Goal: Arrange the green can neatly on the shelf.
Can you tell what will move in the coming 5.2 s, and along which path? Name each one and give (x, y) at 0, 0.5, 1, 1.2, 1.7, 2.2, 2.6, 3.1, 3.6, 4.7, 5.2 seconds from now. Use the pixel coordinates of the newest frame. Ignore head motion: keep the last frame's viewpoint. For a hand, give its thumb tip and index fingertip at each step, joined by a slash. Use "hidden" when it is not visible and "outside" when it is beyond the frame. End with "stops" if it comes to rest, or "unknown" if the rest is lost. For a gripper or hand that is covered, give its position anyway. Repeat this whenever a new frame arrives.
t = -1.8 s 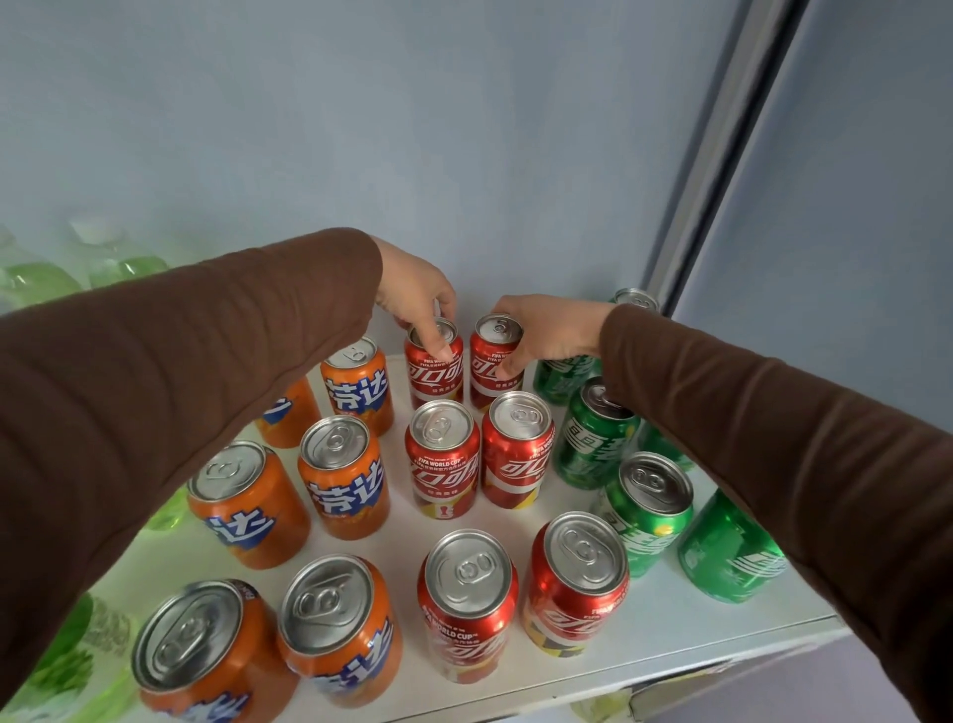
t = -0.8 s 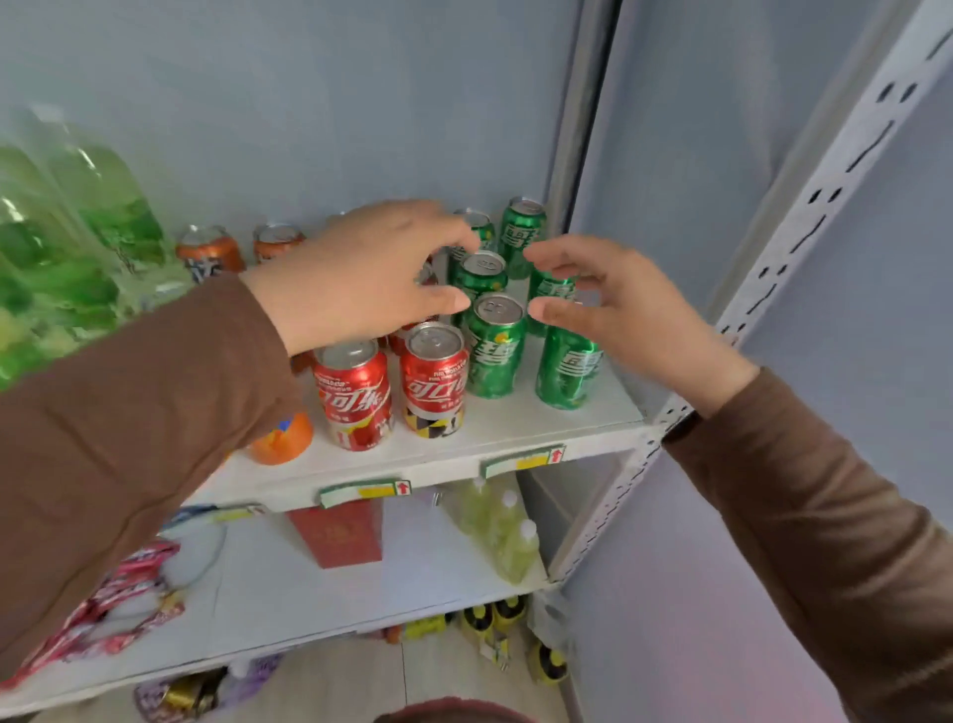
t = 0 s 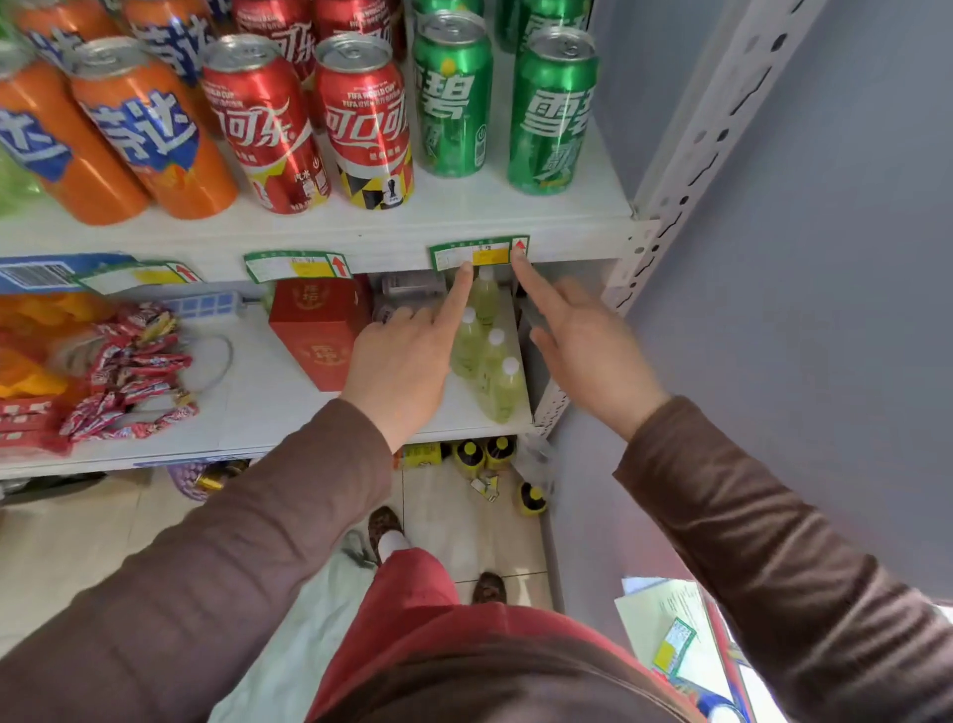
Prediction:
green Sprite can: (453, 97) (453, 97) (453, 97) (453, 97) (453, 97) (455, 100) (465, 52) (460, 116) (452, 129) stops
green Sprite can: (551, 112) (551, 112) (551, 112) (551, 112) (551, 112) (552, 113) (573, 49) (545, 118) (535, 127) stops
green Sprite can: (447, 6) (447, 6) (447, 6) (447, 6) (447, 6) (447, 6) (447, 6) (447, 6) (447, 6) (445, 33) (457, 14)
green Sprite can: (551, 15) (551, 15) (551, 15) (551, 15) (551, 15) (551, 15) (551, 15) (551, 15) (551, 15) (549, 34) (557, 19)
left hand: (431, 362)/(459, 260) (435, 354)/(460, 254) (456, 339)/(472, 246) (474, 262)/(490, 199) (467, 61)/outside (477, 72)/(472, 52) outside (505, 66)/(459, 44) (498, 71)/(449, 67) (439, 28)/(462, 8) outside
right hand: (539, 333)/(525, 250) (543, 334)/(523, 245) (537, 314)/(522, 243) (547, 242)/(566, 181) (518, 169)/(588, 88) (508, 164)/(559, 112) (538, 73)/(561, 56) (507, 167)/(551, 117) (497, 170)/(539, 115) (508, 77)/(549, 51) (527, 41)/(552, 23)

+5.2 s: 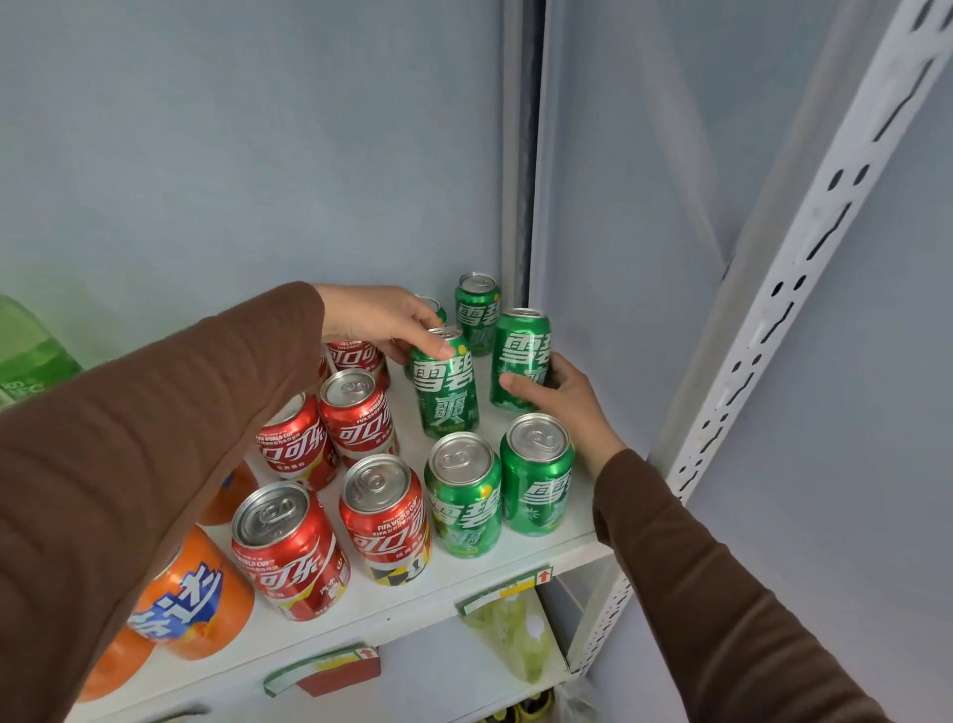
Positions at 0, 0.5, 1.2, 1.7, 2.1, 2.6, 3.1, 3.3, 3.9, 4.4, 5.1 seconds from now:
green Sprite can: (444, 383) (454, 360) (446, 353) (445, 388) (443, 400) stops
green Sprite can: (520, 359) (524, 342) (514, 349) (506, 370) (502, 391) stops
green Sprite can: (427, 316) (427, 316) (427, 316) (427, 316) (427, 316) (427, 316) (427, 316) (425, 330) (424, 291) (428, 256) (423, 331)
green Sprite can: (476, 313) (476, 313) (476, 313) (476, 313) (476, 313) (476, 313) (476, 313) (477, 311) (488, 275) (496, 252) (482, 328)
left hand: (454, 357)/(447, 352) (477, 315)/(457, 325) (464, 315)/(448, 317) (453, 373)/(447, 352) (446, 396)/(452, 363) (444, 369)/(458, 340) (430, 320)/(439, 273) (430, 334)/(436, 299) (441, 277)/(427, 271) (444, 209)/(436, 233) (436, 331)/(429, 306)
right hand: (501, 382)/(514, 357) (507, 352)/(519, 333) (498, 364)/(510, 339) (489, 399)/(509, 362) (486, 427)/(498, 379) (525, 400)/(521, 345) (473, 328)/(515, 294) (461, 338)/(486, 302) (472, 290)/(487, 273) (490, 262)/(488, 257) (473, 355)/(481, 320)

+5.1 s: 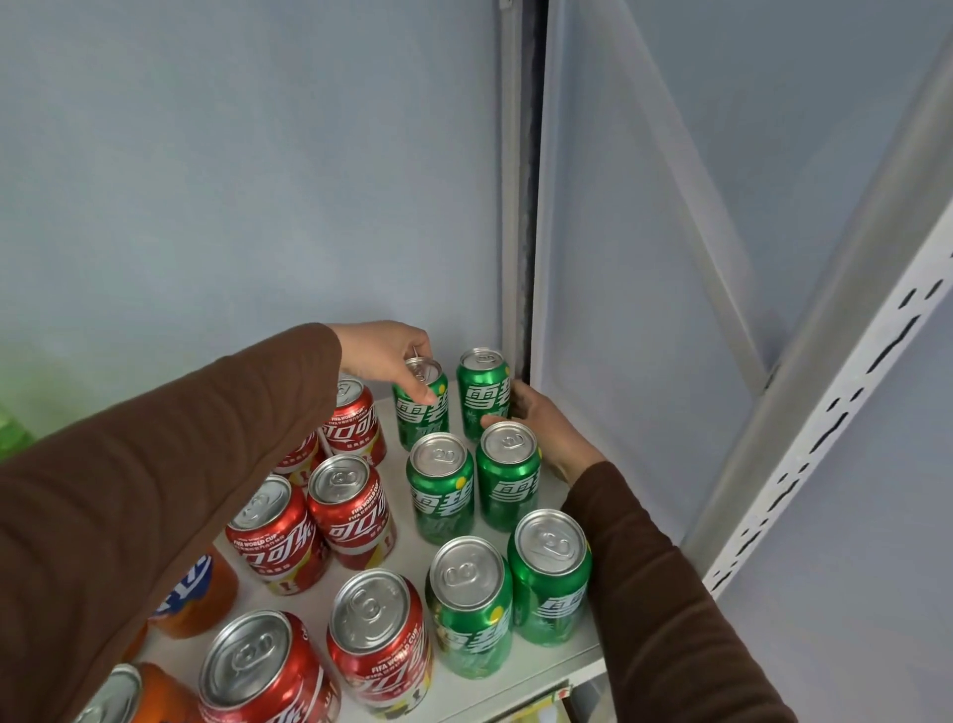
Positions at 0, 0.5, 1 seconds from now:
left hand: (436, 403)/(428, 373) (440, 409)/(433, 376) (426, 406)/(431, 352)
right hand: (475, 423)/(483, 382) (480, 431)/(482, 387) (487, 417)/(508, 366)

